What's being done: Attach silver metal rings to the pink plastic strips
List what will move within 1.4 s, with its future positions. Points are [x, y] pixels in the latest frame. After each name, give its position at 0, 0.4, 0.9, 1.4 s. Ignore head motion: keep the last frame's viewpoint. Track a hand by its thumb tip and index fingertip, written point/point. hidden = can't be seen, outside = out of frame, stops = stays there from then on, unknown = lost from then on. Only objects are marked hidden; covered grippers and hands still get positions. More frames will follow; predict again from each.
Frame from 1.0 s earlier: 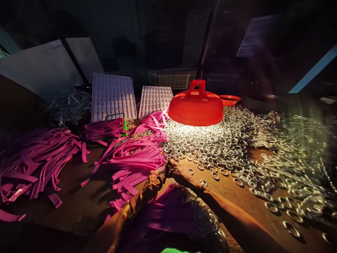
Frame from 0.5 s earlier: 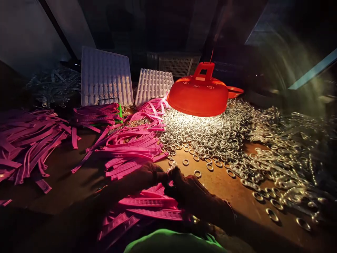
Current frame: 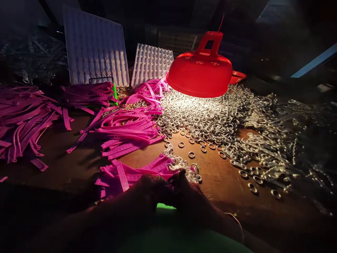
left hand: [176, 191]/[174, 197] [176, 192]/[169, 200] [180, 164]/[175, 169] [176, 187]/[171, 198]
right hand: [169, 196]/[165, 185] [171, 200]/[165, 192] [169, 191]/[165, 170] unknown

